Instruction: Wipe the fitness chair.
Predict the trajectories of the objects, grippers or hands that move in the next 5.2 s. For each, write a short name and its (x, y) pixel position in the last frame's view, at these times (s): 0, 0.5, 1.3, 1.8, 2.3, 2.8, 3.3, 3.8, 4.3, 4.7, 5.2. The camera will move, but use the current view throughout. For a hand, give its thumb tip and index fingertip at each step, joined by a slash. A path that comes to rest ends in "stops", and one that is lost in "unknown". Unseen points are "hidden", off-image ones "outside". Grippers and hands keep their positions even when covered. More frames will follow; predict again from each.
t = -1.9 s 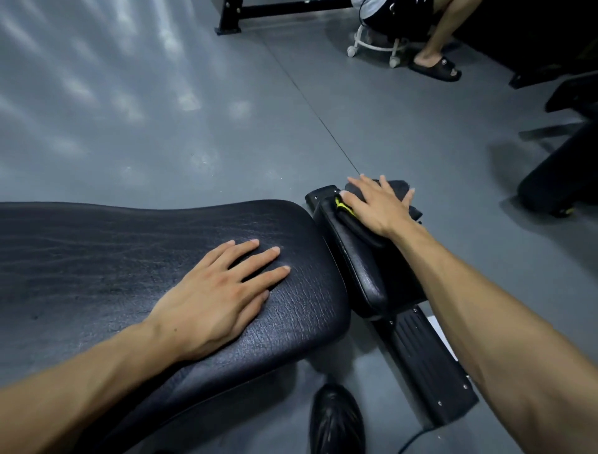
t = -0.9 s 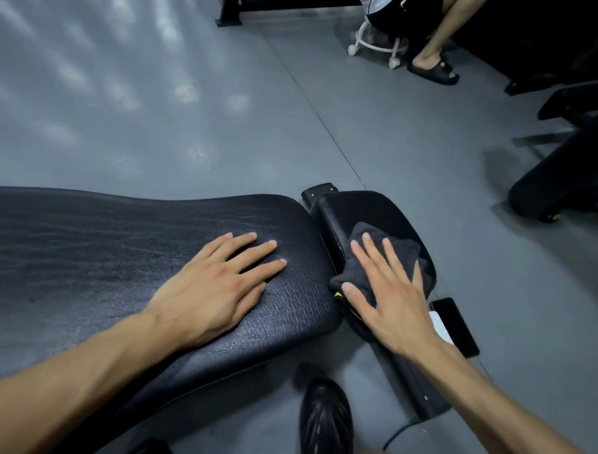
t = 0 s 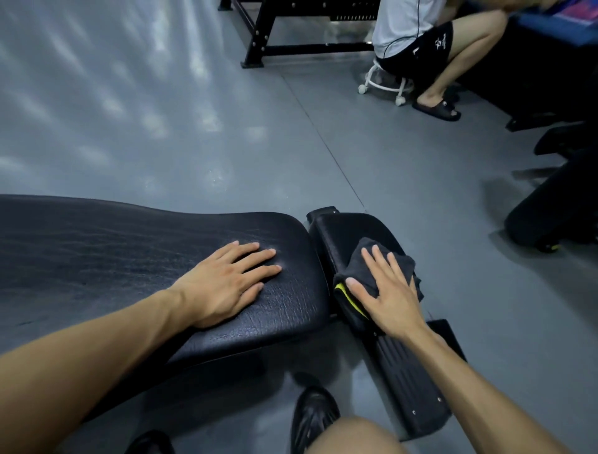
dark grey and yellow towel: (376, 279) (382, 259) (357, 288) (301, 299) (252, 294) (162, 316) (124, 339) (214, 293) (233, 233) (165, 248) (208, 285)
left hand: (261, 283)/(272, 268) (260, 281)/(273, 266) (45, 369)/(103, 305) (46, 377)/(103, 310) (7, 388)/(96, 308) (39, 348)/(78, 296) (30, 355)/(67, 314) (28, 352)/(67, 311) (33, 347)/(69, 310) stops
right hand: (351, 279)/(366, 249) (345, 273)/(374, 236) (334, 280)/(338, 275) (276, 303)/(290, 263) (230, 296)/(240, 256) (152, 337)/(148, 282) (85, 406)/(90, 320) (176, 327)/(193, 273) (189, 214)/(216, 202) (149, 242)/(154, 217) (210, 302)/(190, 265)

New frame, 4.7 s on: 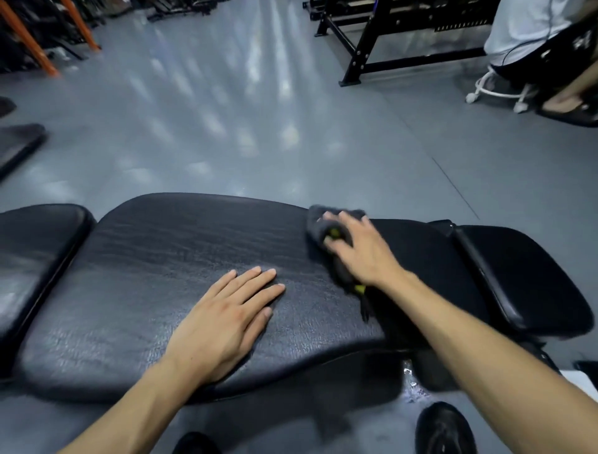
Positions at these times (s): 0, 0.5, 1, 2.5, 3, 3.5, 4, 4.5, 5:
dark grey and yellow towel: (338, 245) (386, 281) (354, 335) (270, 305) (229, 300) (214, 282) (154, 279) (136, 218) (110, 230)
left hand: (267, 309)/(280, 286) (267, 309)/(276, 285) (261, 306)/(267, 287) (150, 321)/(160, 285) (147, 317)/(162, 285) (119, 300)/(133, 268) (91, 272)/(107, 246) (62, 246)/(80, 229) outside/(24, 249)
right hand: (329, 238)/(327, 218) (386, 297)/(369, 261) (336, 397)/(328, 313) (237, 320)/(248, 263) (197, 314)/(207, 256) (188, 301)/(193, 249) (130, 318)/(130, 262) (92, 238)/(124, 196) (55, 251)/(81, 207)

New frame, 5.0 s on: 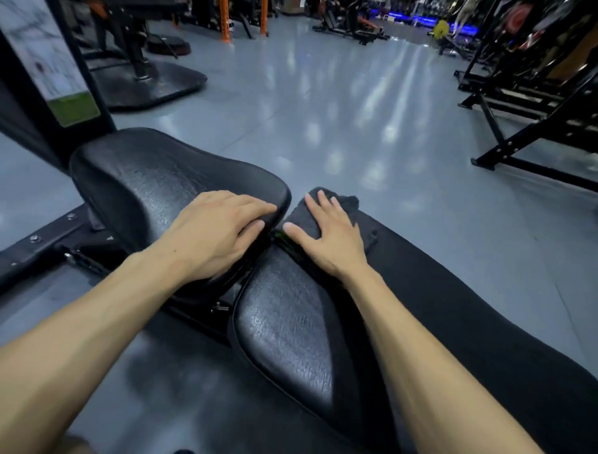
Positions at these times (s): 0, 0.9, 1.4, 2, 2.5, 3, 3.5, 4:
dark grey and yellow towel: (325, 227) (383, 416) (290, 229) (237, 210) (195, 216) (180, 186) (207, 176) (148, 197)
left hand: (262, 222)/(269, 211) (220, 273)/(236, 256) (180, 192)/(198, 182) (173, 158)/(192, 160) (159, 153)/(184, 146) (149, 146)/(176, 131) (147, 145)/(172, 135) (87, 133)/(131, 124)
right hand: (285, 224)/(306, 193) (329, 453)/(358, 361) (258, 209)/(278, 182) (204, 209)/(231, 176) (162, 204)/(200, 173) (140, 196)/(166, 156) (162, 165)/(196, 139) (102, 221)/(142, 168)

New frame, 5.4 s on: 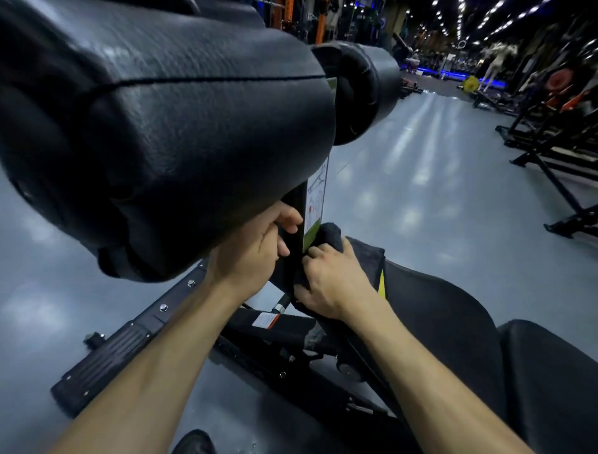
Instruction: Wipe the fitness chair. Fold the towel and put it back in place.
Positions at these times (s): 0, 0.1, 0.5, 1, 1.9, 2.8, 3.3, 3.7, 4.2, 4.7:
dark grey and yellow towel: (351, 267) (347, 277) (384, 341) (493, 363) (443, 358) (429, 357) (431, 349) (433, 364) (435, 362) (471, 349)
left hand: (269, 224)/(294, 222) (273, 227)/(299, 225) (299, 269)/(329, 269) (532, 353)/(489, 321) (383, 308)/(385, 288) (379, 301)/(387, 302) (392, 283)/(389, 282) (379, 329)/(351, 331) (394, 342)/(357, 316) (448, 295)/(460, 276)
right hand: (296, 284)/(309, 272) (289, 301)/(303, 295) (391, 274)/(399, 314) (557, 302)/(505, 288) (409, 430)/(404, 365) (480, 339)/(478, 364) (471, 318)/(478, 323) (446, 360)/(460, 370) (439, 391)/(472, 400) (464, 396)/(509, 366)

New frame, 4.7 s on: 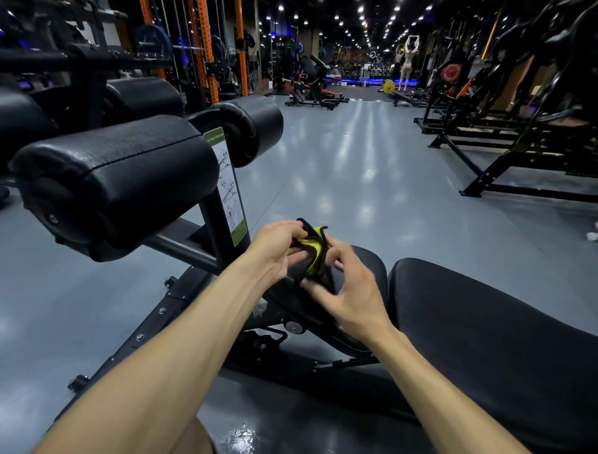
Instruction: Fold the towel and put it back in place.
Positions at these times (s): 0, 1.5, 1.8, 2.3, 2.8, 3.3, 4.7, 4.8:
dark grey and yellow towel: (314, 262) (351, 291) (362, 286) (360, 285) (342, 292) (341, 290) (321, 279) (321, 279)
left hand: (303, 239)/(307, 226) (347, 226)/(334, 216) (339, 247)/(345, 232) (343, 255)/(343, 246) (330, 241)/(298, 241) (311, 230)/(309, 223) (309, 281)/(312, 273) (312, 279)/(313, 272)
right hand: (307, 284)/(325, 262) (390, 212)/(393, 212) (390, 200)/(393, 205) (380, 199)/(384, 213) (377, 233)/(384, 235) (380, 243)/(390, 238) (320, 273)/(326, 265) (320, 268)/(325, 264)

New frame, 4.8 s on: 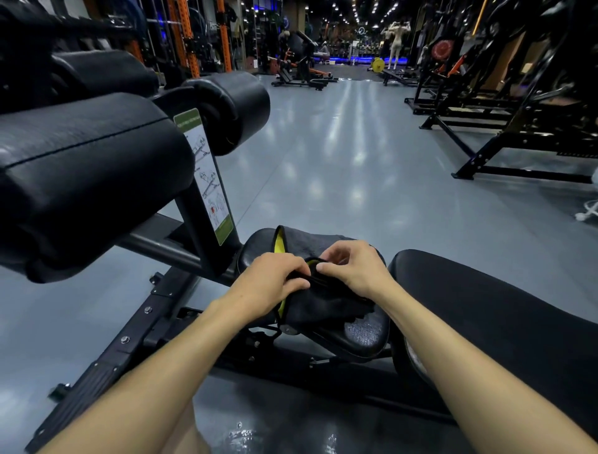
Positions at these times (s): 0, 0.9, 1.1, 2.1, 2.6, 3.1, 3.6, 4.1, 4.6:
dark grey and yellow towel: (318, 281) (324, 287) (326, 286) (329, 282) (327, 265) (361, 256) (306, 155) (259, 11) hidden
left hand: (308, 282)/(309, 273) (323, 263)/(322, 256) (324, 264)/(323, 256) (331, 252)/(330, 246) (322, 217)/(320, 214) (313, 126)/(296, 122) (293, 72)/(281, 73) outside unknown
right hand: (317, 268)/(322, 264) (326, 247)/(329, 247) (329, 246)/(332, 247) (335, 240)/(341, 233) (363, 266)/(374, 258) (429, 114)/(435, 95) (373, 105)/(381, 78) outside outside

